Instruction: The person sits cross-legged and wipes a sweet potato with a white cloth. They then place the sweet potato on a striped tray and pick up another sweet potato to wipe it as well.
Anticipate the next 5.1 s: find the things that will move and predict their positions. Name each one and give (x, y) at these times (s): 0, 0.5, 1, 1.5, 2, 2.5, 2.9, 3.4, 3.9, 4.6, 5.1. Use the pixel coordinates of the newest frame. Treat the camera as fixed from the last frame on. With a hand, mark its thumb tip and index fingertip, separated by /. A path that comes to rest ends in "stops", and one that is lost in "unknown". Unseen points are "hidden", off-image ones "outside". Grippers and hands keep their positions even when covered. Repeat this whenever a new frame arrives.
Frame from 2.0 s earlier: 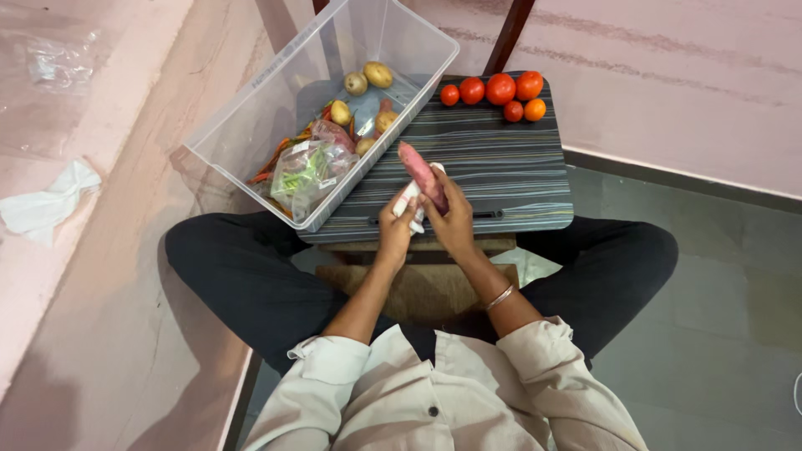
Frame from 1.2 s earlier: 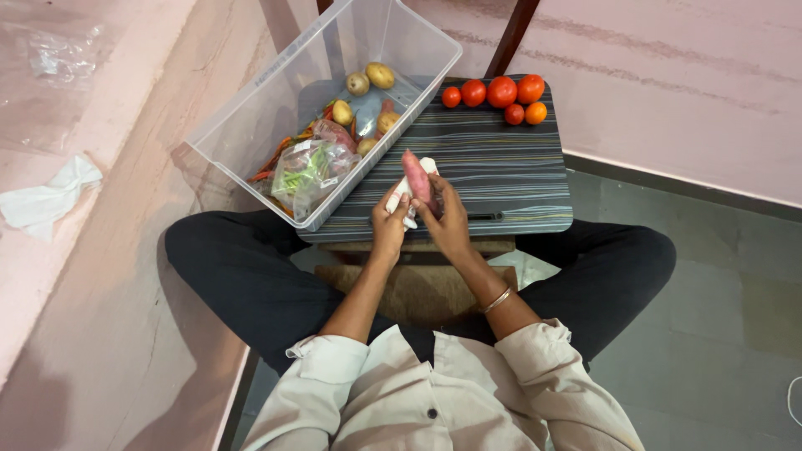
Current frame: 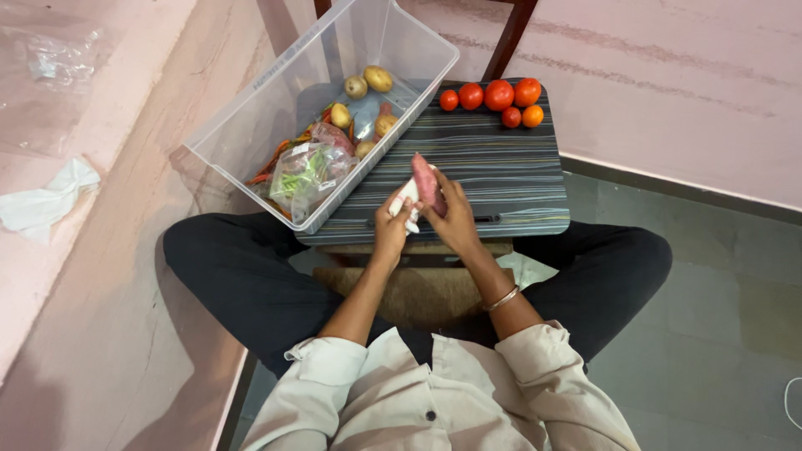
right hand: (417, 206)/(435, 169) (419, 203)/(432, 171) (416, 206)/(429, 176) (409, 214)/(426, 179) (414, 205)/(425, 178) (421, 206)/(430, 181) (418, 215)/(428, 182) (422, 206)/(435, 174) (421, 211)/(430, 176) (417, 213)/(428, 184) (414, 217)/(430, 178)

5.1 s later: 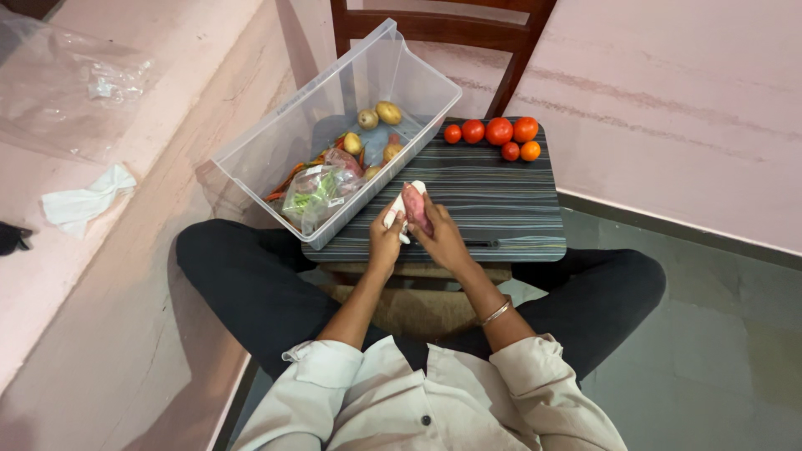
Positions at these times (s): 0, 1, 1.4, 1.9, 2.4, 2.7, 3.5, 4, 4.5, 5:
pink sweet potato: (416, 208) (426, 200) (412, 211) (423, 202) (425, 201) (413, 209) (418, 204) (413, 210) (430, 197) (418, 201)
right hand: (410, 228)/(426, 192) (418, 216)/(436, 187) (406, 229)/(419, 195) (415, 219)/(432, 189) (417, 217)/(434, 188) (408, 227)/(419, 194) (412, 221)/(424, 190) (408, 229)/(419, 194) (424, 213)/(438, 191) (419, 221)/(425, 198)

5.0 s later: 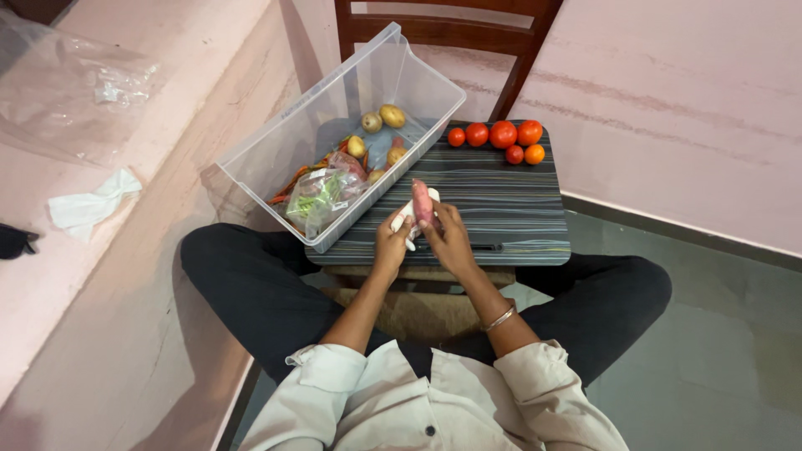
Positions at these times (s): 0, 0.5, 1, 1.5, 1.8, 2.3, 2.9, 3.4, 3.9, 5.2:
pink sweet potato: (422, 203) (422, 202) (435, 195) (436, 194) (427, 197) (438, 195) (436, 196) (414, 198) (424, 196) (438, 192)
white wiping cloth: (405, 218) (405, 222) (419, 225) (421, 228) (412, 225) (425, 232) (425, 231) (409, 226) (411, 224) (414, 222)
left hand: (411, 216)/(414, 207) (413, 219)/(415, 209) (423, 223)/(426, 212) (424, 226)/(428, 215) (419, 222)/(422, 213) (430, 231)/(433, 221) (430, 232)/(434, 222) (417, 225)/(420, 213) stops
right hand: (424, 224)/(430, 200) (423, 220)/(429, 198) (437, 210)/(445, 194) (437, 210)/(444, 193) (425, 218)/(436, 192) (435, 210)/(449, 187) (440, 209)/(449, 189) (420, 220)/(428, 191) (420, 219)/(436, 192) (428, 220)/(449, 189)

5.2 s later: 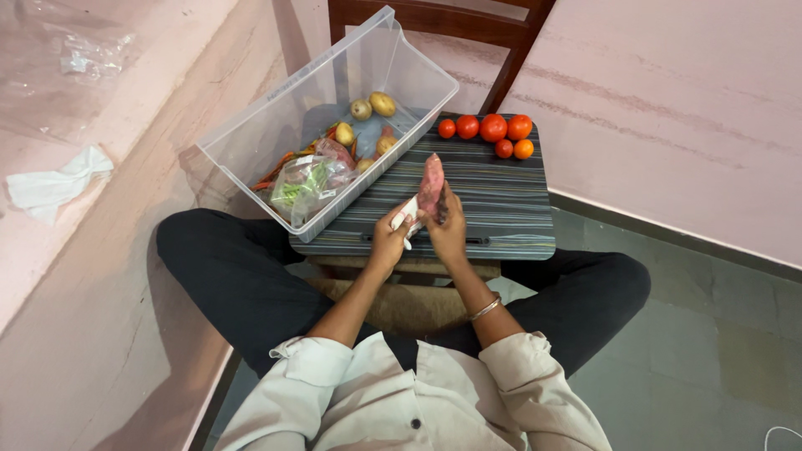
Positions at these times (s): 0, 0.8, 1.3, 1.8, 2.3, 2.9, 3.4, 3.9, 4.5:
pink sweet potato: (431, 185) (409, 196) (426, 193) (423, 187) (405, 192) (413, 189) (420, 188) (432, 187) (417, 188)
white wiping cloth: (406, 215) (400, 220) (411, 224) (409, 222) (398, 217) (401, 216) (407, 222) (418, 227) (401, 218)
left hand: (413, 215)/(413, 200) (410, 213)/(413, 207) (419, 223)/(421, 208) (417, 221)/(420, 206) (406, 214)/(411, 204) (407, 216)/(411, 205) (414, 222)/(417, 207) (424, 230)/(427, 214) (409, 215)/(409, 199)
right hand: (420, 214)/(443, 183) (414, 212)/(422, 183) (423, 204)/(442, 184) (425, 205)/(437, 184) (412, 211)/(419, 187) (417, 209)/(427, 188) (425, 207)/(433, 187) (432, 202)/(445, 183) (415, 211)/(428, 188)

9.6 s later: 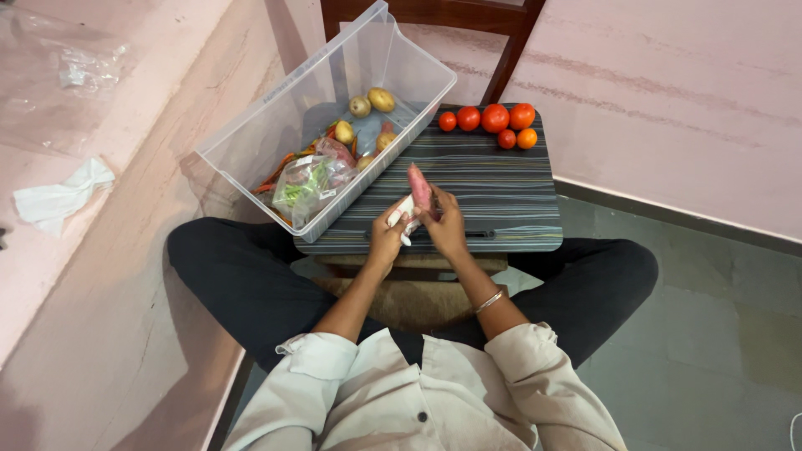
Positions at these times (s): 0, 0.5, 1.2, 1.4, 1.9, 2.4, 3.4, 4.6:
pink sweet potato: (421, 190) (406, 196) (410, 197) (420, 192) (405, 199) (412, 196) (406, 200) (405, 205)
white wiping cloth: (402, 212) (391, 208) (392, 209) (402, 211) (389, 206) (394, 207) (387, 206) (387, 206)
left hand: (409, 214)/(409, 199) (398, 207)/(400, 196) (400, 208)/(401, 194) (407, 211)/(407, 197) (392, 204)/(392, 191) (398, 205)/(398, 192) (391, 203)/(392, 192) (390, 205)/(391, 191)
right hand: (416, 210)/(430, 183) (402, 220)/(417, 188) (405, 217)/(419, 185) (416, 210)/(430, 180) (403, 219)/(412, 186) (410, 216)/(420, 182) (406, 221)/(414, 188) (401, 228)/(411, 189)

